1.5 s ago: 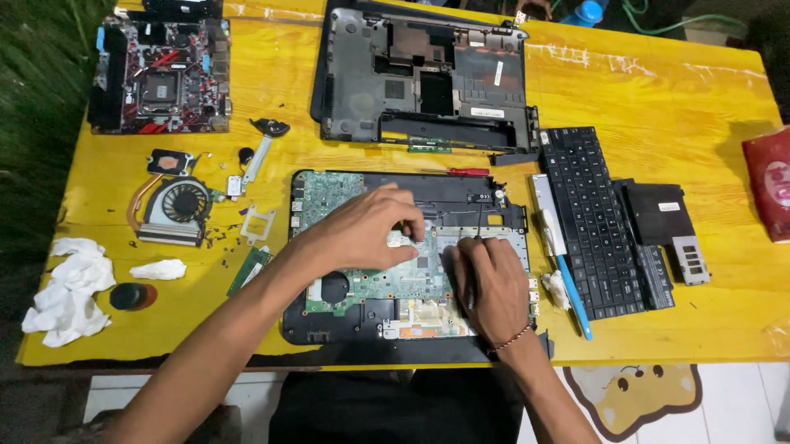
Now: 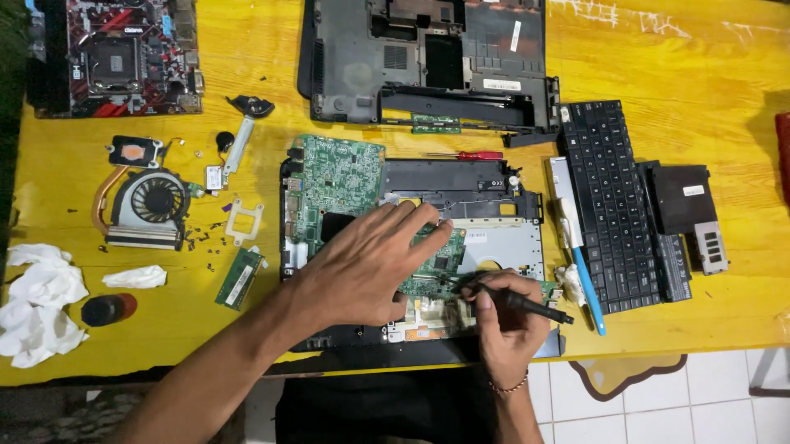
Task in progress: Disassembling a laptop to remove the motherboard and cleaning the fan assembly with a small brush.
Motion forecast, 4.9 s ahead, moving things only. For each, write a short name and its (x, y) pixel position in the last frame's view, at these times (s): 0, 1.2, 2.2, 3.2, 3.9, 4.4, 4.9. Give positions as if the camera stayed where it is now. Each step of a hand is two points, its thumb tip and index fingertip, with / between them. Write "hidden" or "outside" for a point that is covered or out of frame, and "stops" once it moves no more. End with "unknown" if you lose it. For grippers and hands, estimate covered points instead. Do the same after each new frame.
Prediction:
black tweezers: (516, 301) (492, 314) (497, 308) (493, 305) (492, 303) (492, 303) (502, 308)
right hand: (481, 291)/(488, 286) (471, 300)/(469, 298) (474, 293)/(474, 293) (473, 292)/(473, 292) (470, 291)/(471, 285) (470, 291)/(470, 288) (483, 295)/(484, 290)

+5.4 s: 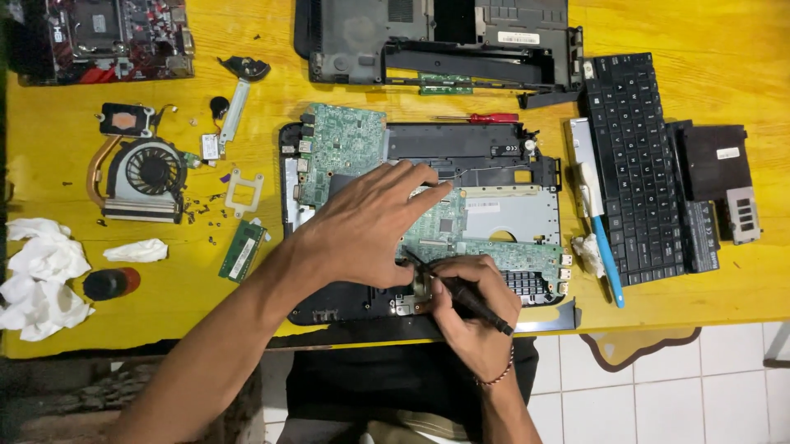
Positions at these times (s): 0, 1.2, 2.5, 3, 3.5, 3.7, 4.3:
black tweezers: (462, 294) (458, 295) (456, 296) (456, 295) (456, 296) (491, 301) (546, 310)
right hand: (436, 277)/(439, 274) (433, 282)/(436, 276) (433, 283)/(435, 278) (432, 282)/(434, 277) (430, 283)/(434, 277) (465, 283)/(473, 278) (536, 288)/(529, 271)

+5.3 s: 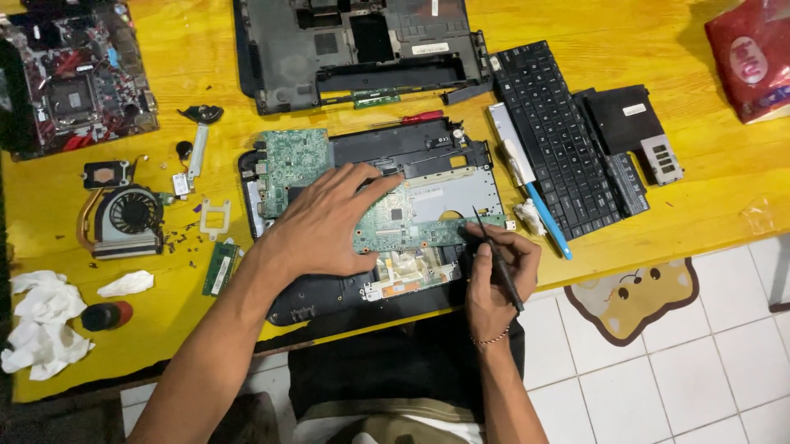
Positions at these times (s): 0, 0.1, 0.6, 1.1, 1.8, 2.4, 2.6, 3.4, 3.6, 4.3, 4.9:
green laptop motherboard: (355, 212) (355, 212) (357, 209) (364, 211) (357, 190) (367, 195) (369, 206) (366, 232) (362, 234) (359, 239) (357, 224)
black tweezers: (500, 264) (501, 264) (526, 267) (539, 277) (537, 288) (535, 284) (536, 283) (514, 268) (494, 254) (486, 217) (471, 202)
left hand: (370, 258)/(400, 182) (370, 258)/(401, 182) (373, 259)/(399, 178) (369, 262)/(395, 175) (367, 252)/(379, 138) (410, 168)/(417, 118) (357, 150)/(377, 136) (352, 183)/(384, 221) (335, 172)/(366, 206) (311, 125)/(360, 164) (297, 143)/(310, 157)
right hand: (483, 241)/(494, 240) (485, 242)/(496, 240) (516, 244)/(518, 247) (531, 249)/(538, 263) (533, 265)/(536, 277) (532, 259)/(537, 270) (531, 259)/(537, 268) (500, 244)/(513, 245) (462, 225)/(480, 228) (444, 216)/(459, 206) (440, 202)/(448, 187)

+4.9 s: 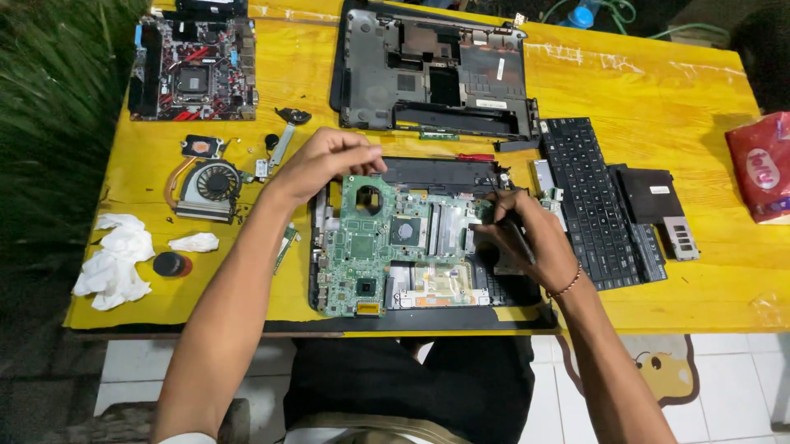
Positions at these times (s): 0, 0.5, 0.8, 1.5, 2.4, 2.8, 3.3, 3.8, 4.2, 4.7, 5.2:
black tweezers: (515, 234) (503, 231) (502, 231) (537, 261) (497, 264) stops
blue and white toothbrush: (559, 216) (559, 216) (559, 216) (559, 216) (559, 216) (559, 216) (562, 244) (562, 238) stops
left hand: (380, 153)/(384, 168) (379, 189)/(382, 179) (378, 186)/(377, 183) (368, 183)/(371, 186) (392, 193)/(382, 184) (387, 186)/(390, 187) (385, 182)/(391, 181) (390, 184)/(395, 185) (386, 179)/(397, 171) (373, 158)/(386, 152) (359, 135)/(362, 131)
right hand: (487, 229)/(498, 217) (470, 232)/(480, 218) (469, 228)/(483, 220) (536, 243)/(531, 240) (501, 279)/(514, 267) (548, 278)/(561, 274) (566, 277)/(579, 277) (549, 271)/(566, 245) (531, 261)/(535, 246) stops

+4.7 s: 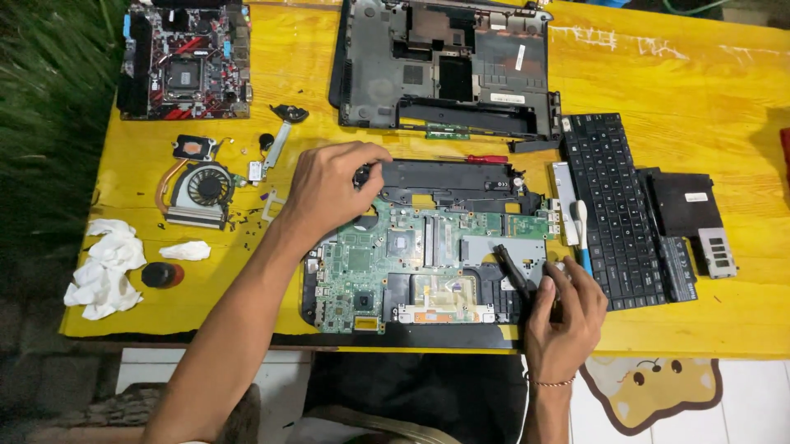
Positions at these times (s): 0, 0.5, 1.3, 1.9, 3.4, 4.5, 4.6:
left hand: (377, 164)/(391, 157) (359, 141)/(364, 136) (367, 211)/(374, 191) (365, 205)/(365, 195) (413, 282)/(430, 198) (392, 277)/(404, 191) (394, 277)/(406, 191)

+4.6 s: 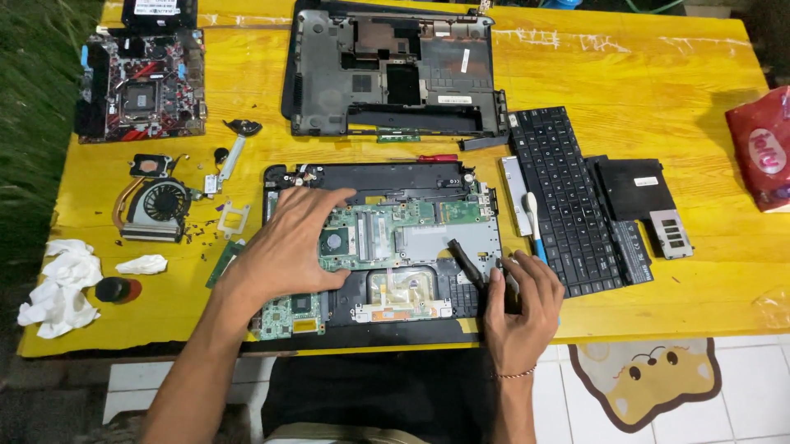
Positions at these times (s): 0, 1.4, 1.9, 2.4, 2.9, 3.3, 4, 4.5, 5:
left hand: (347, 278)/(351, 193) (353, 271)/(365, 188) (354, 270)/(376, 186) (343, 167)/(345, 133) (320, 157)/(329, 153) (295, 140)/(293, 136) (315, 160)/(323, 141) (199, 213)/(87, 161) (193, 216)/(133, 206)

